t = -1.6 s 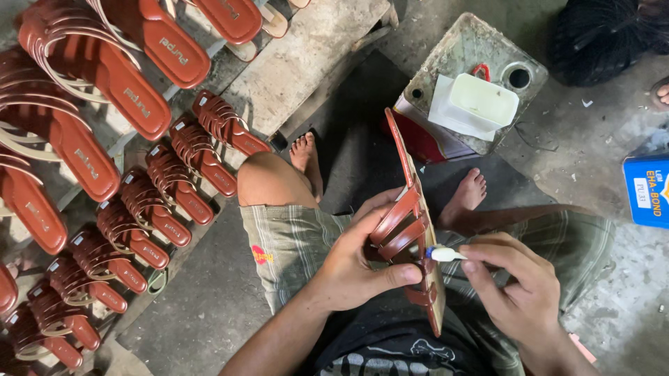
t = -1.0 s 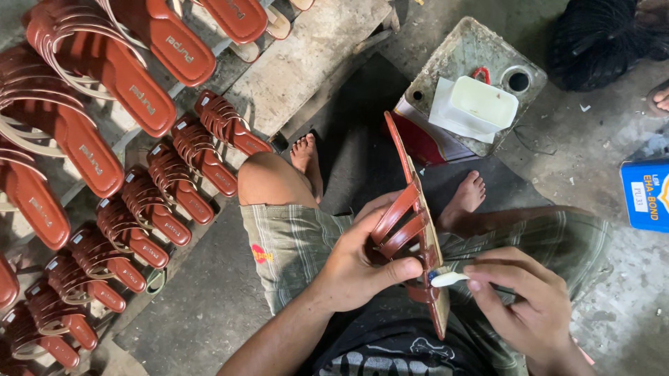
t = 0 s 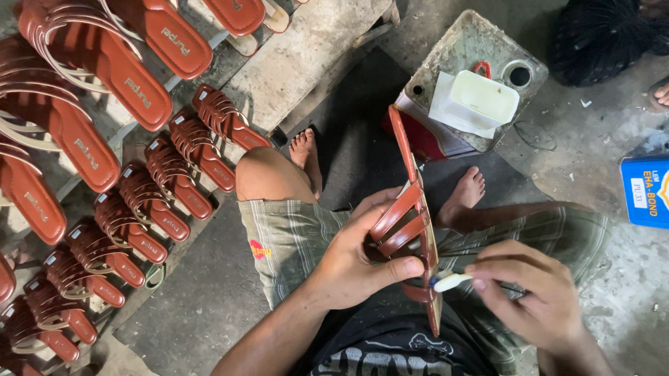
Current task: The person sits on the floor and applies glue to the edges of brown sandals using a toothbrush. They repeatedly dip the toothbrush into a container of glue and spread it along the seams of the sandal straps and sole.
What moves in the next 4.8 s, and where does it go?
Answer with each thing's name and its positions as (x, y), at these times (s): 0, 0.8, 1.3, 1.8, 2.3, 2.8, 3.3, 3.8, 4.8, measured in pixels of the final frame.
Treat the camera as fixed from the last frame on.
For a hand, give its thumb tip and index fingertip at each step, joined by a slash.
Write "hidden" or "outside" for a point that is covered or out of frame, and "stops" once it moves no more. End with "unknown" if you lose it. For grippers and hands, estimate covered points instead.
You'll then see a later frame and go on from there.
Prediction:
white toothbrush with blue bristles: (463, 277) (465, 274) (471, 270) (467, 284) (499, 194) (582, 179) (579, 166) hidden hidden
brown strappy sandal: (415, 222) (412, 214) (417, 216) (423, 208) (447, 223) (530, 217) (563, 220) (221, 126) hidden
left hand: (418, 270)/(416, 211) (424, 269)/(412, 200) (420, 262)/(415, 203) (413, 253)/(408, 191) (436, 288)/(397, 196) (463, 326)/(463, 290) (452, 233)/(534, 183) (224, 96)/(185, 104) (189, 60)/(165, 66)
right hand: (476, 274)/(475, 264) (478, 272)/(478, 262) (481, 271)/(481, 261) (477, 282)/(475, 271) (486, 219)/(467, 203) (524, 249)/(540, 198) (534, 240)/(540, 187) (525, 181)/(522, 182) (451, 203)/(457, 201)

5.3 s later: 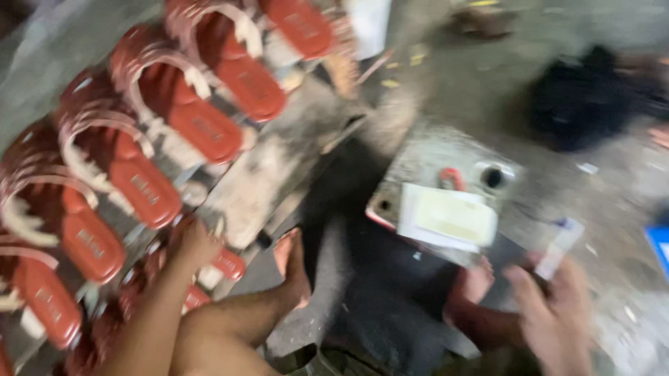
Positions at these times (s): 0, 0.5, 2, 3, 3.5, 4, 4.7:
white toothbrush with blue bristles: (553, 257) (531, 238) (594, 230) (560, 269) (613, 187) (644, 197) (599, 190)
grimy square metal tin with red handle: (447, 190) (447, 190) (447, 190) (447, 190) (447, 190) (447, 190) (505, 192)
white plastic glue container: (454, 217) (484, 221) (523, 207) (552, 258) (541, 251) (541, 251) (524, 219)
white paper sheet: (434, 221) (434, 221) (434, 221) (434, 221) (434, 221) (434, 221) (494, 220)
left hand: (235, 239)/(217, 234) outside outside outside/(468, 373) outside (417, 218)/(405, 208) (441, 171)/(426, 165)
right hand: (510, 274)/(524, 261) (501, 261)/(520, 247) (566, 257)/(570, 240) (578, 306)/(580, 276) (601, 222)/(600, 217) (610, 198)/(616, 216) (582, 185)/(576, 208)

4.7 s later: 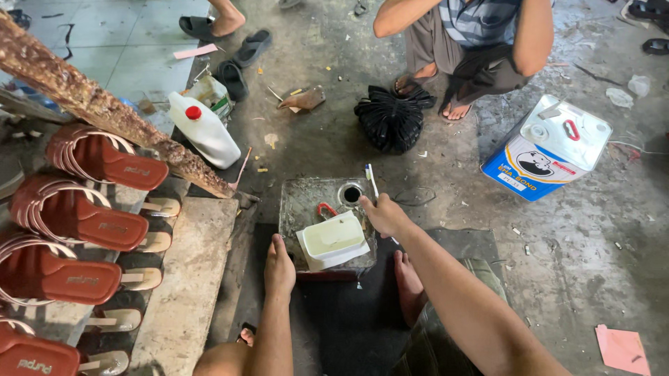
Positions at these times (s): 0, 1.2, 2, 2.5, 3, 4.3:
white toothbrush with blue bristles: (375, 193) (356, 215) (420, 193) (433, 329) (357, 366) (400, 357)
grimy square metal tin with red handle: (327, 225) (329, 262) (338, 257) stops
white plastic glue container: (333, 236) (339, 270) (351, 273) stops
white paper sheet: (333, 247) (340, 281) (349, 280) stops
left hand: (276, 235)/(276, 235) (288, 275)/(292, 285) outside outside outside outside/(282, 342)
right hand: (361, 196)/(378, 210) (351, 228)/(368, 233) (429, 217)/(431, 221) (438, 349)/(427, 346) outside outside/(401, 371)

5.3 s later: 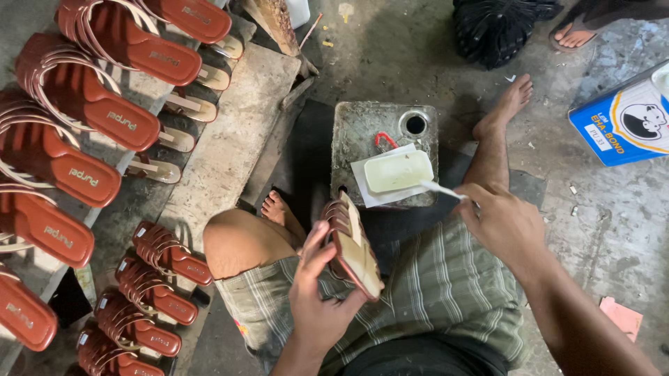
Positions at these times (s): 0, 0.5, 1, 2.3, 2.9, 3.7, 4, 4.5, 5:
white toothbrush with blue bristles: (450, 192) (410, 262) (426, 285) (431, 291) (441, 296) (461, 291) (458, 291) (443, 175) (449, 200)
brown strappy sandal: (350, 247) (369, 241) (372, 244) (394, 282) (405, 302) (419, 331) (417, 331) (388, 302) (380, 299)
left hand: (374, 283)/(333, 247) (395, 293)/(371, 264) (400, 296)/(375, 270) (414, 336)/(381, 271) (417, 352)/(390, 257) (411, 356)/(402, 254) (409, 347)/(402, 252) (334, 257)/(372, 247) (328, 252)/(350, 232)
right hand: (463, 206)/(462, 197) (427, 277)/(415, 262) (438, 285)/(429, 271) (442, 293)/(441, 279) (454, 290)/(454, 279) (480, 277)/(473, 267) (479, 279)/(469, 270) (452, 184)/(446, 172) (455, 202)/(452, 193)

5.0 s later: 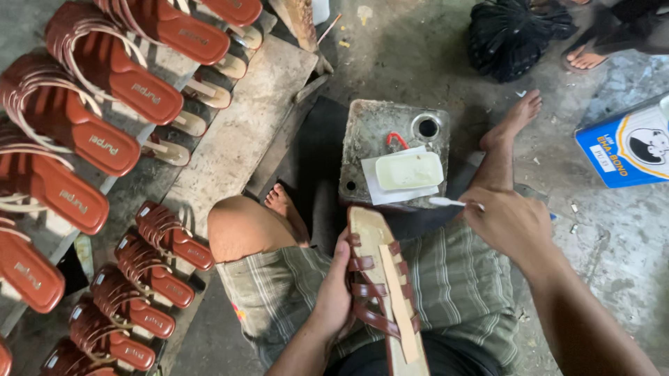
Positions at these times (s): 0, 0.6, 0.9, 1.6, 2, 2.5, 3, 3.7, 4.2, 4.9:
white toothbrush with blue bristles: (462, 205) (433, 256) (440, 253) (443, 270) (448, 277) (453, 280) (454, 277) (406, 286) (450, 216) (463, 182)
brown strappy sandal: (387, 292) (405, 298) (406, 302) (406, 301) (406, 301) (406, 302) (409, 298) (357, 266) (380, 278) (399, 287)
left hand: (341, 242)/(362, 225) (384, 263)/(385, 220) (387, 269)/(390, 222) (384, 267)/(385, 220) (386, 270)/(387, 224) (388, 277)/(389, 226) (394, 275)/(393, 225) (343, 233)/(363, 226) (347, 246)/(377, 237) (366, 247)/(375, 220)
right hand: (469, 207)/(466, 198) (446, 262)/(443, 249) (461, 261)/(453, 244) (460, 276)/(454, 261) (462, 280)/(455, 264) (470, 279)/(461, 265) (468, 276)/(465, 264) (423, 290)/(417, 280) (458, 223)/(456, 210) (472, 187)/(472, 182)

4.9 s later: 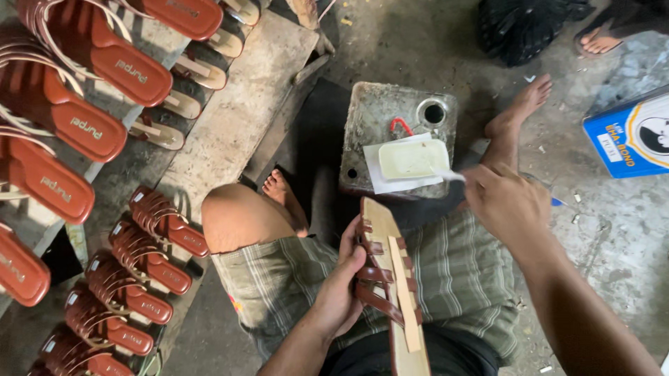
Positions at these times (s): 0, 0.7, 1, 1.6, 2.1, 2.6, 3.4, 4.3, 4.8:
white toothbrush with blue bristles: (460, 178) (433, 271) (433, 264) (434, 274) (436, 273) (439, 271) (450, 230) (437, 267) (440, 272)
brown strappy sandal: (391, 287) (399, 292) (404, 295) (396, 294) (396, 293) (405, 296) (377, 284) (394, 284) (398, 289)
left hand: (358, 246)/(368, 216) (384, 267)/(377, 224) (389, 278)/(383, 233) (379, 272)/(369, 227) (379, 271)/(370, 228) (390, 281)/(384, 232) (337, 255)/(351, 211) (394, 291)/(362, 218) (401, 306)/(370, 226)
right hand: (469, 183)/(469, 177) (441, 273)/(437, 261) (448, 267)/(444, 255) (446, 279)/(442, 264) (450, 276)/(446, 263) (449, 276)/(443, 260) (459, 243)/(454, 233) (444, 269)/(437, 256) (447, 276)/(446, 262)

